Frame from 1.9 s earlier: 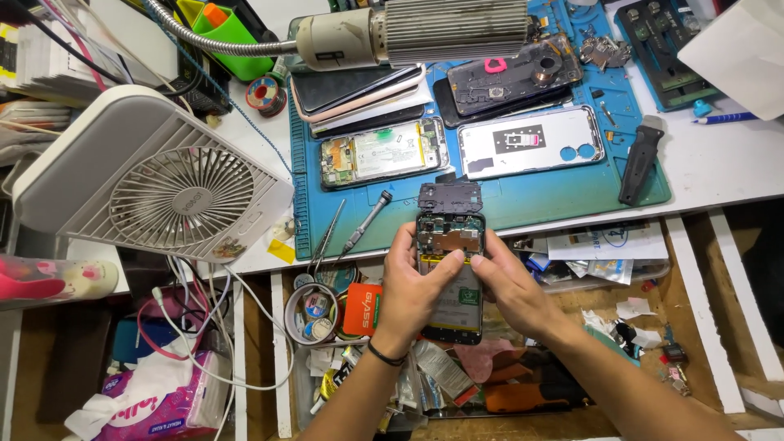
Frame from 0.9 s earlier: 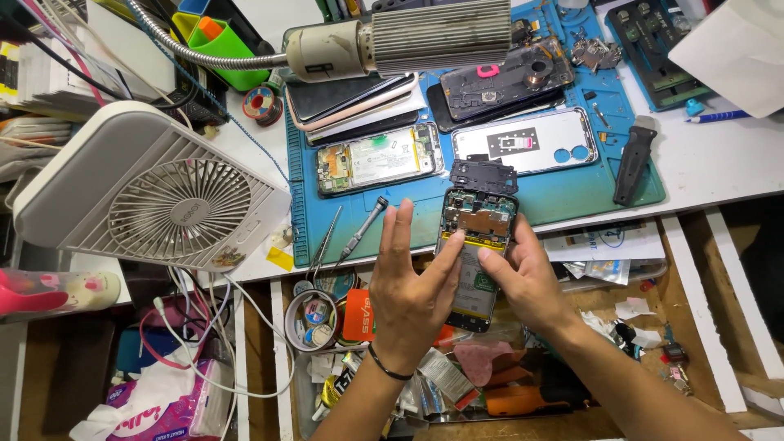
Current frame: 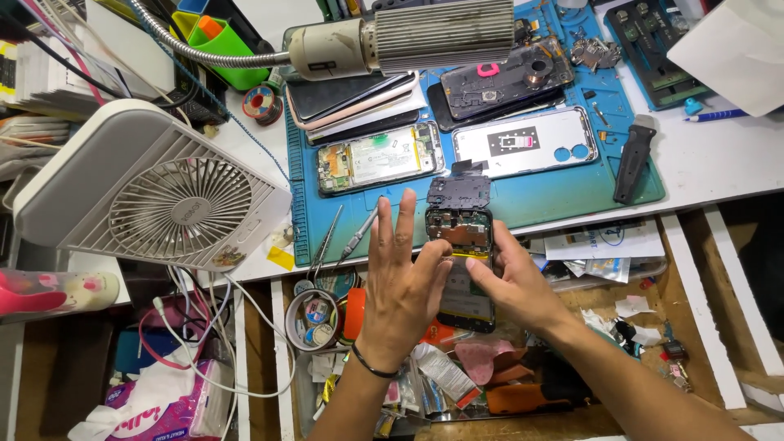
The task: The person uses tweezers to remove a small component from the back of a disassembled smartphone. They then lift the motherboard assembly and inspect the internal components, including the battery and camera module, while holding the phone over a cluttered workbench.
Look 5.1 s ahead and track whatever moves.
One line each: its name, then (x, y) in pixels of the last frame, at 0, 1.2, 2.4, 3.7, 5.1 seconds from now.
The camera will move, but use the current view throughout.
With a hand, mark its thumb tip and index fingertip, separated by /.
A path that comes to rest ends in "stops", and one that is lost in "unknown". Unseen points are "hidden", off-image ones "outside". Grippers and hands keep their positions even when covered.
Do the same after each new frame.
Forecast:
opened black smartphone with exposed battery and flipped-up cover plate: (462, 266) (477, 263) (471, 277) (476, 278) (478, 280)
left hand: (447, 260)/(449, 250) (465, 261)/(476, 253) (459, 264)/(402, 206) (462, 265)/(405, 209) (465, 267)/(403, 209)
right hand: (467, 269)/(459, 231) (479, 240)/(473, 222) (461, 262)/(460, 242) (459, 255)/(462, 238) (455, 260)/(461, 244)

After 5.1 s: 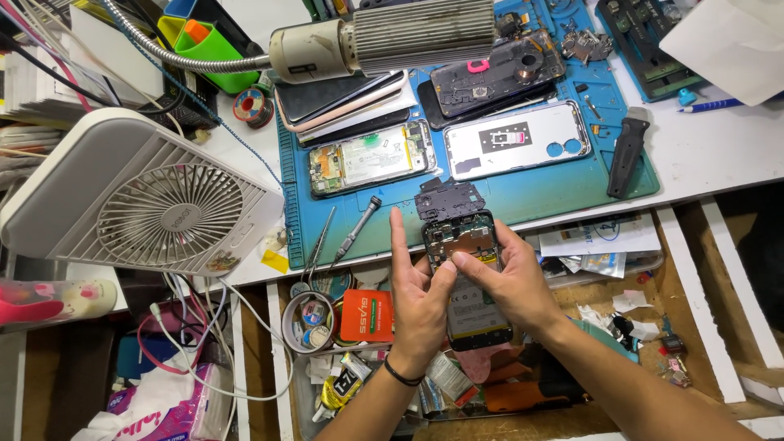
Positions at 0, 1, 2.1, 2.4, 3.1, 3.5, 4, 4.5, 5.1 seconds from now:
opened black smartphone with exposed battery and flipped-up cover plate: (468, 278) (467, 280) (466, 281) (468, 279) (467, 280) (470, 281) (493, 279) (478, 270) (468, 274)
left hand: (455, 266)/(392, 209) (446, 271)/(392, 209) (453, 261)/(387, 204) (456, 262)/(389, 205) (453, 263)/(389, 209) (444, 269)/(388, 211) (410, 272)/(395, 209) (447, 267)/(430, 211) (455, 259)/(449, 236)
right hand: (444, 259)/(450, 242) (449, 255)/(452, 238) (448, 256)/(450, 237) (450, 253)/(452, 238) (450, 253)/(452, 237) (450, 253)/(453, 238) (485, 240)/(471, 230) (465, 242)/(468, 228) (454, 255)/(457, 234)

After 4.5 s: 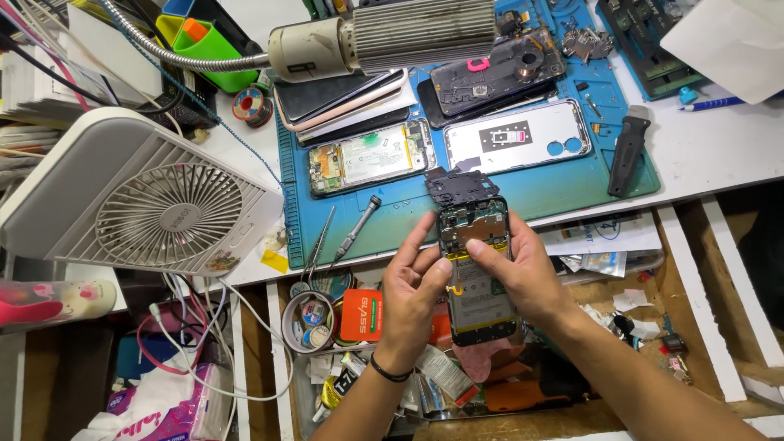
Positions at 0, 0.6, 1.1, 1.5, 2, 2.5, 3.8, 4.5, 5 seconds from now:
left hand: (447, 267)/(429, 211) (455, 259)/(449, 236) (457, 259)/(451, 239) (456, 258)/(450, 236) (456, 257)/(452, 236) (455, 258)/(450, 237) (450, 257)/(446, 232) (453, 252)/(460, 241) (453, 250)/(452, 245)
right hand: (465, 242)/(468, 227) (454, 255)/(457, 234) (452, 258)/(453, 237) (450, 258)/(451, 239) (451, 258)/(454, 237) (452, 257)/(455, 237) (458, 261)/(453, 231) (466, 247)/(469, 216) (459, 253)/(462, 224)

